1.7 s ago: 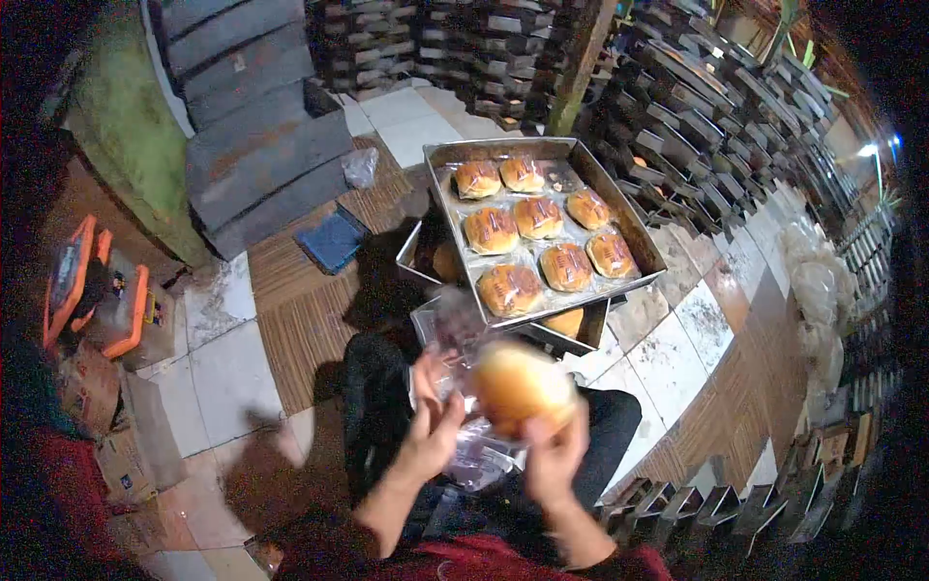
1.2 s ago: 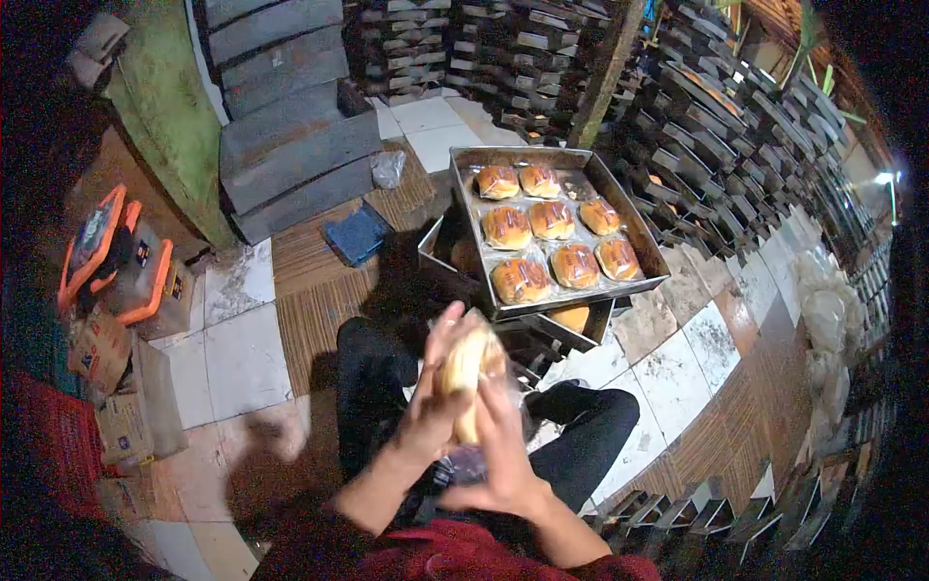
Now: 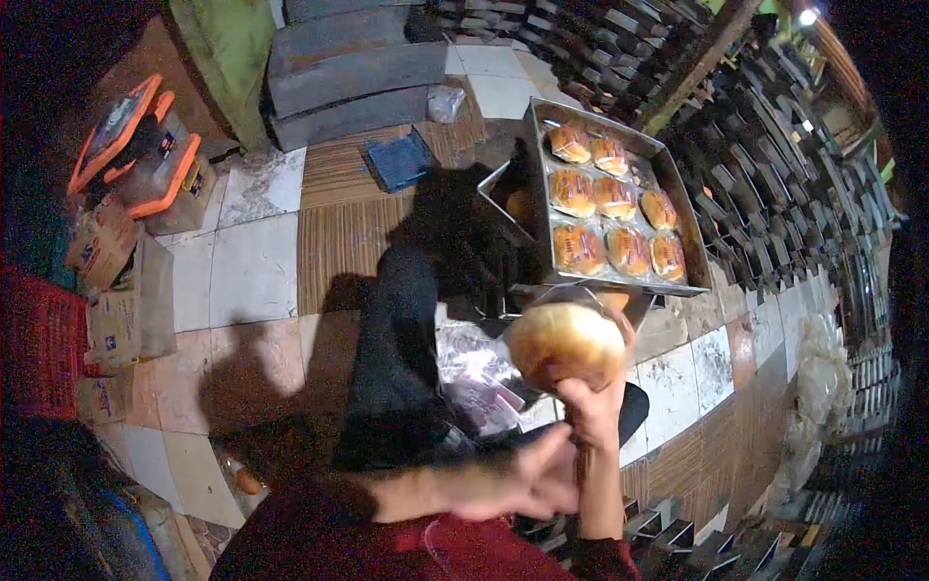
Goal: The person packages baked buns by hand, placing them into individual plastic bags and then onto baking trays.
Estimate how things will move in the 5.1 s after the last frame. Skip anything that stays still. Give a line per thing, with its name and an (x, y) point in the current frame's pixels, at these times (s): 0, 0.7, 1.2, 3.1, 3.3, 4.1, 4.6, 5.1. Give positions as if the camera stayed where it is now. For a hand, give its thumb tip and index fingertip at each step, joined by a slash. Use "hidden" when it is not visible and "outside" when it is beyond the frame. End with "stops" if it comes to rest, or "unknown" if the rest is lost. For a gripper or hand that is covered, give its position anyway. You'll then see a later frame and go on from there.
round golden bun: (566, 346) (428, 391) (447, 322) (887, 268) hidden hidden hidden hidden
clear plastic bag: (566, 334) (444, 373) (452, 313) (888, 267) hidden hidden hidden hidden
metal tray of wrapped buns: (613, 203) (613, 203) (613, 203) (711, 226) hidden hidden hidden hidden
left hand: (575, 496)/(595, 463) (407, 366)/(399, 359) (396, 307)/(393, 322) (555, 214)/(567, 228) unknown
right hand: (559, 386)/(606, 310) (478, 384)/(477, 383) (503, 318)/(499, 337) (794, 430)/(820, 412) unknown

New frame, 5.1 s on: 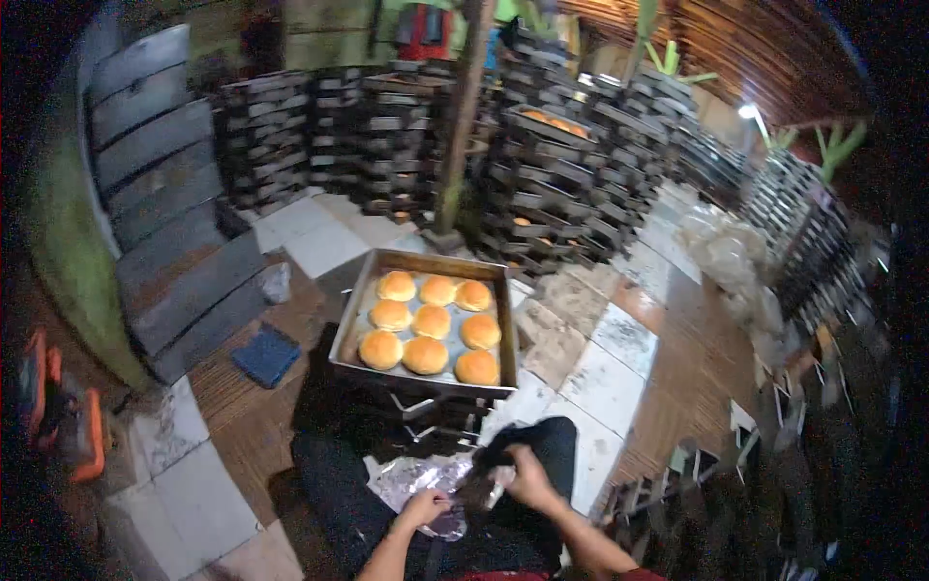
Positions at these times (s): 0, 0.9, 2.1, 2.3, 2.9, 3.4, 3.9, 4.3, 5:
round golden bun: (478, 367) (478, 367) (478, 367) (478, 367) (478, 367) (478, 367) (469, 370) (459, 433) (431, 454)
clear plastic bag: (467, 491) (436, 505) (391, 428) (386, 430) (421, 433) (422, 421) (420, 421) (422, 457) (440, 455)
left hand: (448, 504)/(445, 500) (443, 492)/(438, 489) (358, 435)/(358, 429) (350, 432)/(350, 424) (358, 444)/(354, 423) (385, 447)/(386, 454) (381, 439)/(388, 445) (417, 451)/(405, 439) (400, 443)/(409, 417)
right hand: (505, 477)/(513, 461) (448, 505)/(452, 503) (404, 385)/(395, 372) (429, 407)/(417, 392) (458, 416)/(451, 415) (463, 372)/(469, 380) (468, 357)/(480, 348) (466, 439)/(465, 411) (464, 503)/(458, 451)

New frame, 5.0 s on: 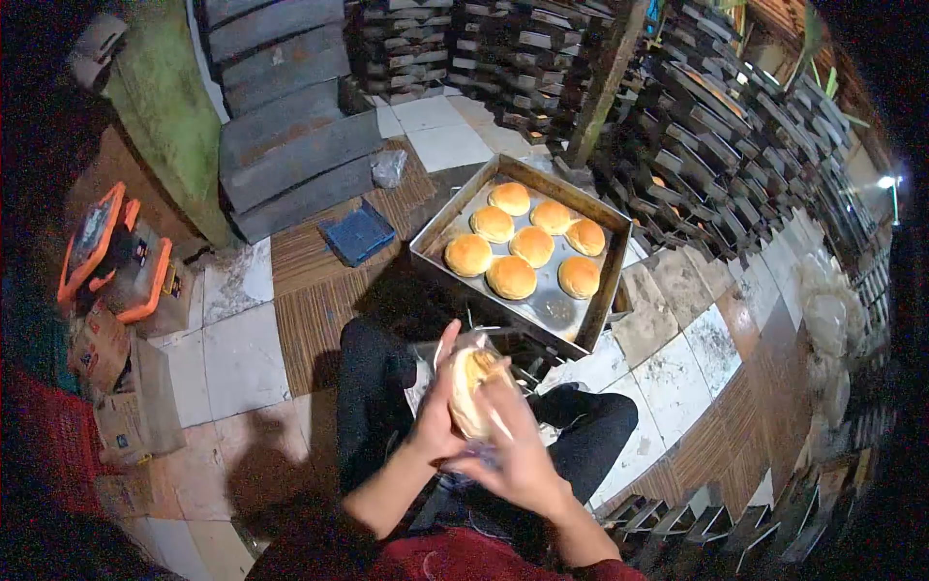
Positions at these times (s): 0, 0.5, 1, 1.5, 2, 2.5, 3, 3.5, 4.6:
round golden bun: (473, 389) (425, 343) (405, 341) (380, 453) (375, 448) (415, 441) (446, 435) (422, 379) (563, 296)
clear plastic bag: (482, 395) (445, 369) (420, 349) (396, 433) (382, 427) (422, 421) (447, 436) (424, 375) (563, 295)
left hand: (442, 364)/(467, 338) (361, 316)/(407, 295) (351, 320)/(391, 307) (349, 438)/(354, 433) (361, 425)/(356, 417) (380, 417)/(375, 418) (416, 422)/(407, 417) (385, 382)/(389, 389) (466, 434)/(461, 421)
right hand: (480, 462)/(503, 399) (456, 448)/(463, 430) (498, 560)/(481, 522) (440, 446)/(440, 442) (424, 454)/(441, 439) (440, 419)/(442, 420) (474, 432)/(474, 430) (466, 394)/(460, 405) (488, 455)/(490, 443)

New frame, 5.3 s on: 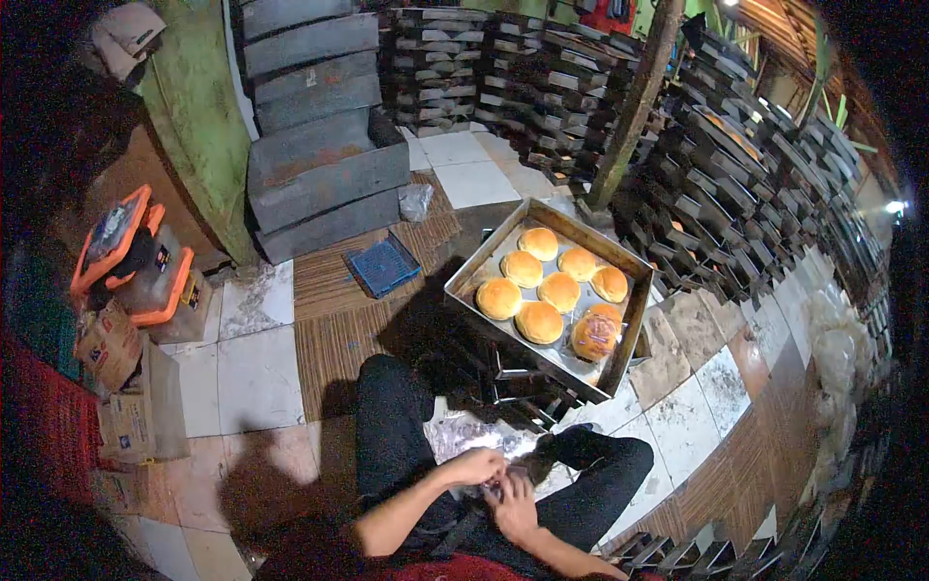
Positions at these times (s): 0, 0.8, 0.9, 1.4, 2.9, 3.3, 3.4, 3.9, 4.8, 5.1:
round golden bun: (604, 312) (604, 312) (604, 312) (604, 312) (527, 422) (538, 418) (472, 408) (441, 337) (417, 281) (418, 282)
clear plastic bag: (496, 482) (486, 436) (502, 437) (477, 410) (479, 375) (521, 397) (461, 393) (437, 339) (414, 286) (415, 284)
left hand: (502, 467)/(500, 471) (453, 396)/(469, 392) (443, 392)/(463, 393) (442, 395)/(444, 403) (489, 400)/(467, 364) (497, 445)/(524, 432) (446, 379)/(491, 384) (468, 356)/(477, 352) (402, 321)/(397, 321) (410, 293)/(404, 301)
right hand: (503, 499)/(493, 483) (495, 448)/(500, 431) (510, 398)/(528, 372) (517, 348)/(523, 360) (531, 470)/(552, 424) (529, 525)/(565, 423) (464, 480)/(480, 426) (516, 408)/(515, 402) (534, 429)/(544, 439) (536, 420)/(547, 426)

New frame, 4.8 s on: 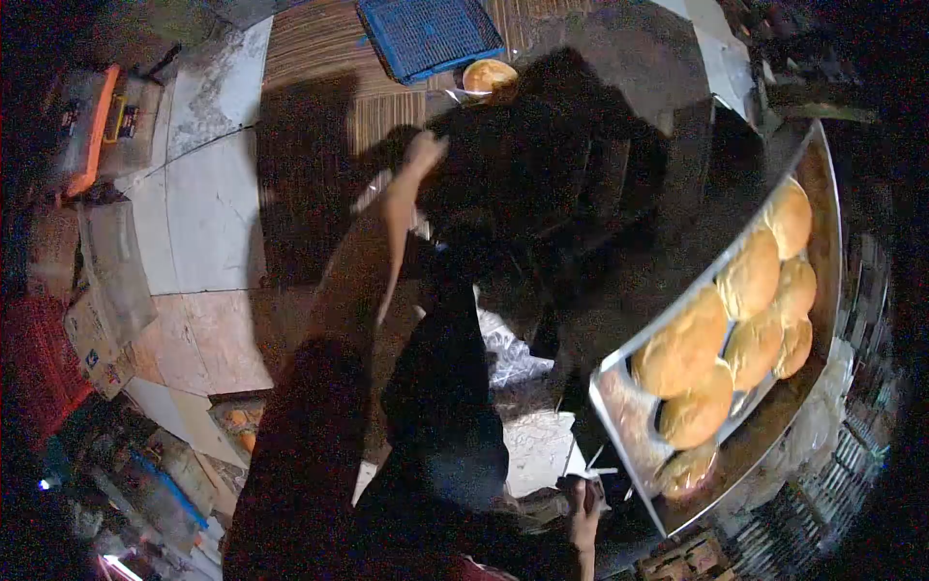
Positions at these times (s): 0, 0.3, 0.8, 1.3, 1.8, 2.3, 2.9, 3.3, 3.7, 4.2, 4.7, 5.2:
round golden bun: (489, 77) (491, 80) (425, 279) outside (522, 557) (484, 537) (505, 533) (606, 538) (420, 525) (434, 580) (442, 506) (762, 399)
clear plastic bag: (480, 84) (484, 81) (425, 269) outside (512, 562) (480, 542) (502, 537) (606, 537) (427, 514) (438, 580) (445, 507) (762, 399)
left hand: (442, 146)/(432, 140) (471, 93)/(455, 98) (386, 278)/(388, 251) outside/(418, 570) outside outside outside outside outside outside outside (362, 535)/(340, 488)
right hand: (575, 488)/(578, 482) (585, 479)/(592, 472) (587, 571)/(583, 547) outside outside outside outside outside outside/(469, 572) outside outside unknown

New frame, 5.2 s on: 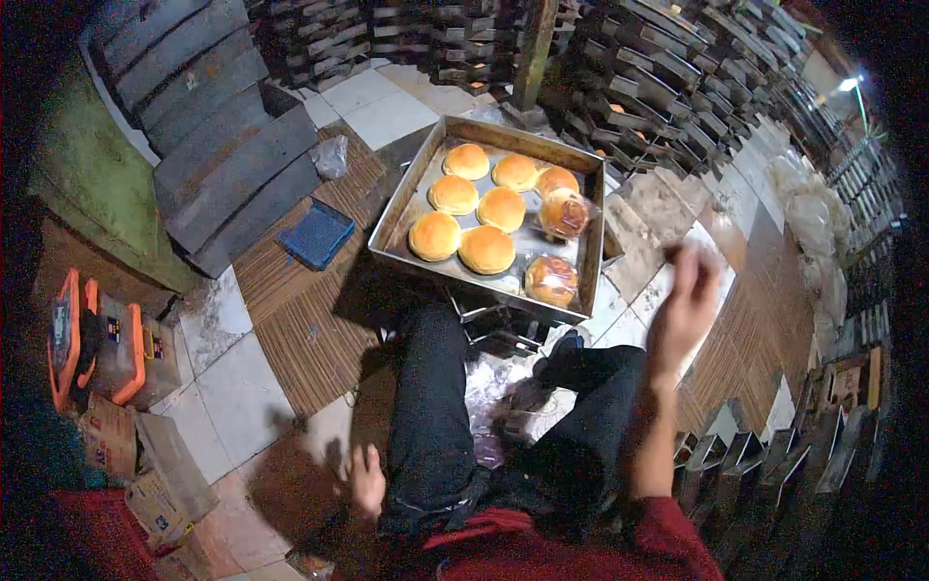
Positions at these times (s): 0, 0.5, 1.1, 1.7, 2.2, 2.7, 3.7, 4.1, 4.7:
round golden bun: (486, 250) (486, 250) (486, 250) (486, 250) (486, 250) (486, 256) (525, 435) (559, 401) (535, 392)
clear plastic bag: hidden hidden (487, 458) (475, 374) (420, 361) (406, 347) (453, 444) (454, 427) (480, 367)
left hand: (372, 447)/(360, 446) (388, 384)/(367, 358) (508, 440)/(502, 446) (449, 389)/(452, 374) (394, 380)/(397, 389) (353, 356)/(371, 372) (415, 416)/(426, 425) (405, 423)/(413, 427) (393, 389)/(355, 365)
right hand: (681, 251)/(679, 242) (512, 430)/(504, 421) (498, 496)/(493, 489) (459, 451)/(449, 438) (447, 318)/(460, 322) (475, 257)/(478, 229) (532, 426)/(535, 392) (588, 370)/(577, 363) (562, 385)/(552, 364)

